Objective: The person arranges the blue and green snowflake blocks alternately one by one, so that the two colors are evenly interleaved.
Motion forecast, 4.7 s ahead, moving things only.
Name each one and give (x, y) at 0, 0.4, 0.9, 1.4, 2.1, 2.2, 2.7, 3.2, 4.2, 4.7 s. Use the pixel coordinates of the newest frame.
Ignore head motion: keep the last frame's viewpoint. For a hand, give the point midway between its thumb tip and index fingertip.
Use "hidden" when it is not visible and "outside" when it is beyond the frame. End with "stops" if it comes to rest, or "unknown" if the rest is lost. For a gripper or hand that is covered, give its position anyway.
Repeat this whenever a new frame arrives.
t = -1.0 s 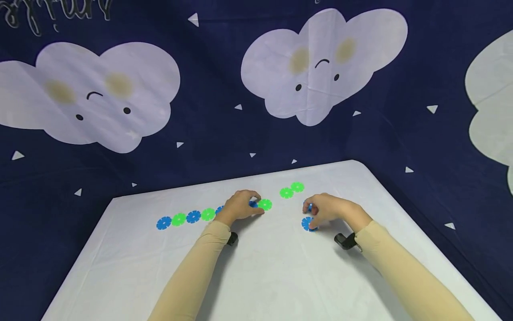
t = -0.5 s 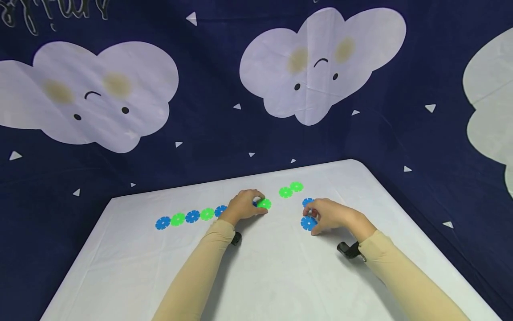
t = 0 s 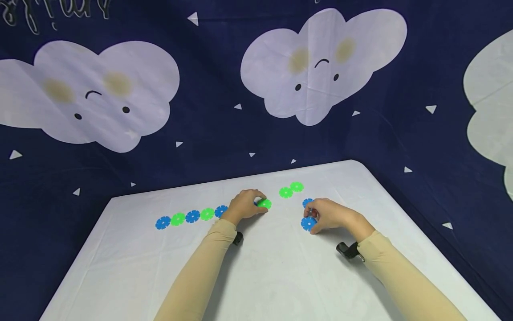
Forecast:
blue snowflake block: (309, 224) (309, 223) (309, 224) (303, 217) (289, 204) (287, 203) (281, 202) stops
right hand: (309, 227) (309, 226) (310, 227) (303, 220) (288, 205) (286, 204) (280, 203) (278, 204) (284, 198) (288, 193)

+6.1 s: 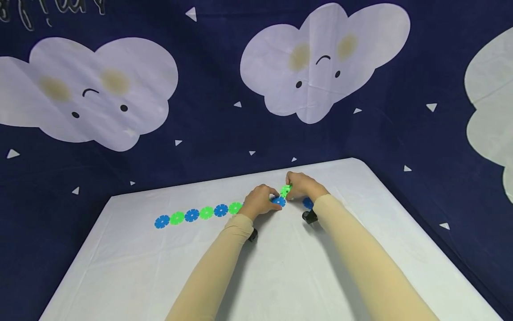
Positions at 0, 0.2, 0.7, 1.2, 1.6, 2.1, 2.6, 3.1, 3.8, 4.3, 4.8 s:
green snowflake block: (285, 191) (285, 191) (286, 191) (289, 192) (292, 196) stops
left hand: (281, 202) (281, 202) (281, 202) (281, 202) (281, 202) (281, 202) (281, 202) (281, 202) (287, 200) (292, 200) (292, 200)
right hand: (288, 193) (287, 192) (287, 194) (290, 195) (293, 198) (293, 201) (293, 201) (296, 201) (308, 204) stops

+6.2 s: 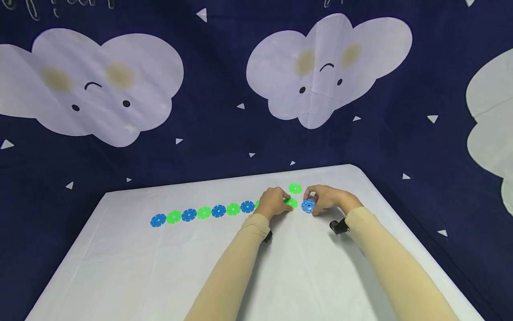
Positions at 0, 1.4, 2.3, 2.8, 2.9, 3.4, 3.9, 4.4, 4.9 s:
green snowflake block: (295, 189) (295, 189) (295, 189) (295, 189) (295, 189) (296, 188) (297, 187) (306, 187) (318, 189)
right hand: (312, 209) (305, 203) (303, 195) (298, 189) (297, 189) (297, 188) (299, 189) (308, 185) (318, 189)

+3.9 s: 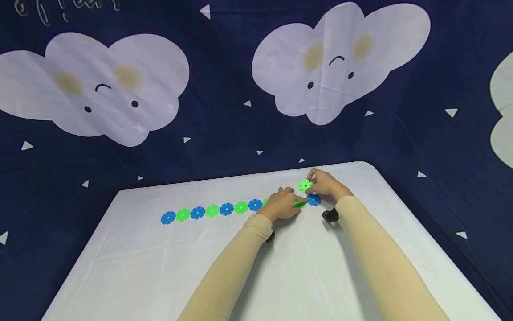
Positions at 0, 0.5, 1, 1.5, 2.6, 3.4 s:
green snowflake block: (305, 185) (315, 185) (328, 187) (329, 188) (329, 193) (326, 196)
left hand: (305, 206) (306, 205) (310, 200) (312, 198) stops
right hand: (308, 187) (317, 183) (327, 188) (328, 190) (329, 195) (325, 198)

